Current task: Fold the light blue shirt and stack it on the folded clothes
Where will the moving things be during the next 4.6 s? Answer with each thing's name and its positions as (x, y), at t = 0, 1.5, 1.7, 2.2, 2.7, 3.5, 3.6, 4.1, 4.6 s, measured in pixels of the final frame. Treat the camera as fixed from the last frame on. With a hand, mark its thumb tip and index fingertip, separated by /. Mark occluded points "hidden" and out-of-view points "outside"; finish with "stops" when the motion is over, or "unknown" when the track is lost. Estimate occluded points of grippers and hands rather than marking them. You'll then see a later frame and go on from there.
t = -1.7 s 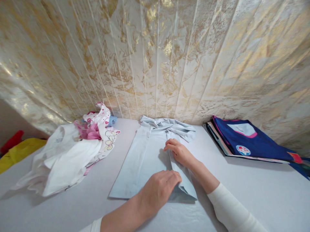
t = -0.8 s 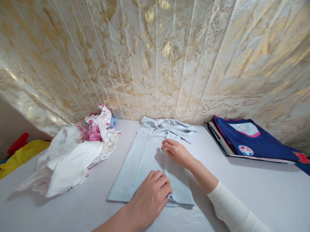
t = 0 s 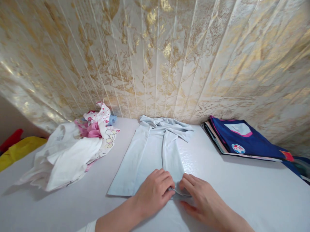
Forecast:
light blue shirt: (154, 155) (154, 157) (155, 158) (154, 157) (154, 158) (155, 157) (154, 157) (155, 147) (154, 147)
left hand: (174, 191)/(173, 191) (192, 195)/(190, 196) (193, 194)/(190, 194) (191, 195)/(189, 198) (188, 196)/(187, 192) (147, 169)/(153, 159) (143, 161)/(145, 149) (146, 148)/(146, 140) (172, 175)/(171, 171)
right hand: (187, 201)/(182, 196) (183, 165)/(184, 169) (183, 163)/(184, 166) (179, 155)/(180, 160) (180, 158)/(181, 161) (171, 158)/(165, 155) (166, 155)/(163, 147) (162, 139)/(166, 132) (177, 157)/(174, 155)

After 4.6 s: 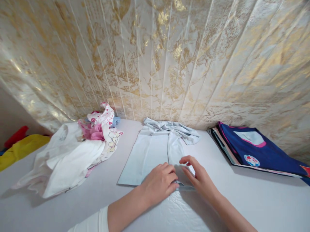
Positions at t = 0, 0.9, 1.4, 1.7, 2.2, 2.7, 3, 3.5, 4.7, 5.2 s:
light blue shirt: (159, 153) (159, 154) (160, 155) (159, 158) (158, 160) (159, 161) (159, 161) (158, 160) (157, 163) (157, 163)
left hand: (178, 185)/(177, 181) (176, 181)/(180, 182) (173, 189)/(177, 192) (174, 195)/(177, 197) (180, 210)/(178, 208) (183, 206)/(181, 207) (179, 207)/(178, 205) (173, 197)/(176, 203) (182, 216)/(180, 216) (189, 217)/(190, 217)
right hand: (184, 166)/(180, 163) (192, 181)/(185, 183) (193, 192)/(190, 197) (194, 198)/(192, 203) (192, 195)/(187, 199) (187, 185)/(182, 190) (175, 172)/(166, 174) (171, 173)/(162, 176) (174, 165)/(168, 158) (174, 164)/(169, 157)

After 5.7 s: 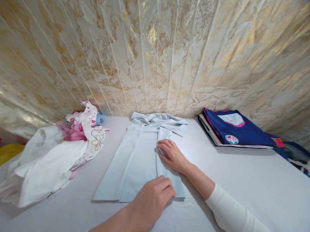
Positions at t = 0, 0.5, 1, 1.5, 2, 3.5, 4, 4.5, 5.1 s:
light blue shirt: (145, 155) (145, 154) (145, 154) (145, 154) (144, 155) (148, 142) stops
left hand: (173, 193)/(174, 200) (170, 196)/(171, 201) (171, 196)/(172, 198) (171, 196)/(172, 199) (171, 201)/(176, 199) (147, 150)/(149, 141) (149, 151)/(153, 143) (155, 166)/(159, 162) (161, 159)/(163, 161)
right hand: (162, 155)/(156, 148) (162, 153)/(158, 146) (162, 152)/(158, 144) (159, 153)/(159, 141) (163, 149)/(160, 139) (158, 135)/(156, 128) (150, 158)/(146, 139) (174, 168)/(166, 166) (179, 167)/(176, 166)

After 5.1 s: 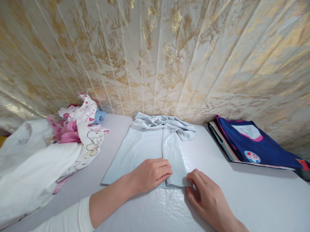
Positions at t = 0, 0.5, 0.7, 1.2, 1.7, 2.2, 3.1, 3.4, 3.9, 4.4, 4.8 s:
left hand: (171, 175)/(172, 178) (172, 178)/(175, 182) (181, 187)/(181, 190) (190, 184)/(186, 186) (191, 185)/(191, 184) (186, 180)/(185, 181) (161, 184)/(167, 174) (165, 186)/(167, 184) (174, 186)/(169, 187) unknown
right hand: (191, 186)/(188, 186) (190, 185)/(190, 187) (191, 180)/(189, 184) (180, 153)/(181, 155) (180, 151)/(181, 156) (184, 154)/(182, 155) (190, 184)/(185, 188) (190, 185)/(187, 189) (191, 186)/(189, 192) (190, 188)/(185, 190) (196, 191)/(191, 188)

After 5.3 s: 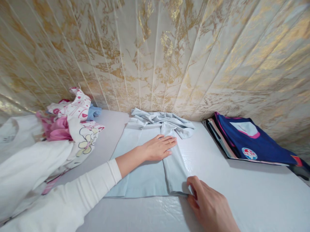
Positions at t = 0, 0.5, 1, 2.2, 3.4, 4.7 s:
left hand: (172, 152)/(178, 144) (170, 178)/(178, 178) (174, 188)/(174, 186) (168, 194)/(166, 197) (170, 192)/(171, 199) (189, 196)/(187, 202)
right hand: (197, 193)/(188, 187) (192, 184)/(184, 187) (193, 186)/(181, 180) (193, 192)/(188, 199) (190, 188)/(177, 188) (179, 146)/(177, 148)

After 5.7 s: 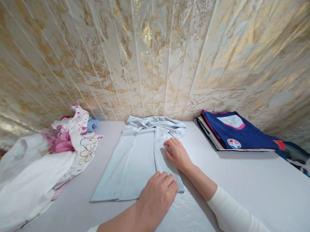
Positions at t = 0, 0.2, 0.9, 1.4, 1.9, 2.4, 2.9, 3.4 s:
left hand: (173, 190)/(174, 194) (165, 190)/(167, 195) (161, 189)/(162, 192) (161, 184)/(164, 187) (157, 186)/(161, 191) (157, 197)/(163, 198) (157, 201)/(159, 195) (159, 201)/(164, 196)
right hand: (168, 149)/(165, 147) (168, 159)/(165, 159) (181, 195)/(172, 194) (177, 194)/(171, 192) (171, 193)/(168, 194) (168, 186)/(164, 192) (166, 190)/(163, 195) (187, 188)/(176, 190)

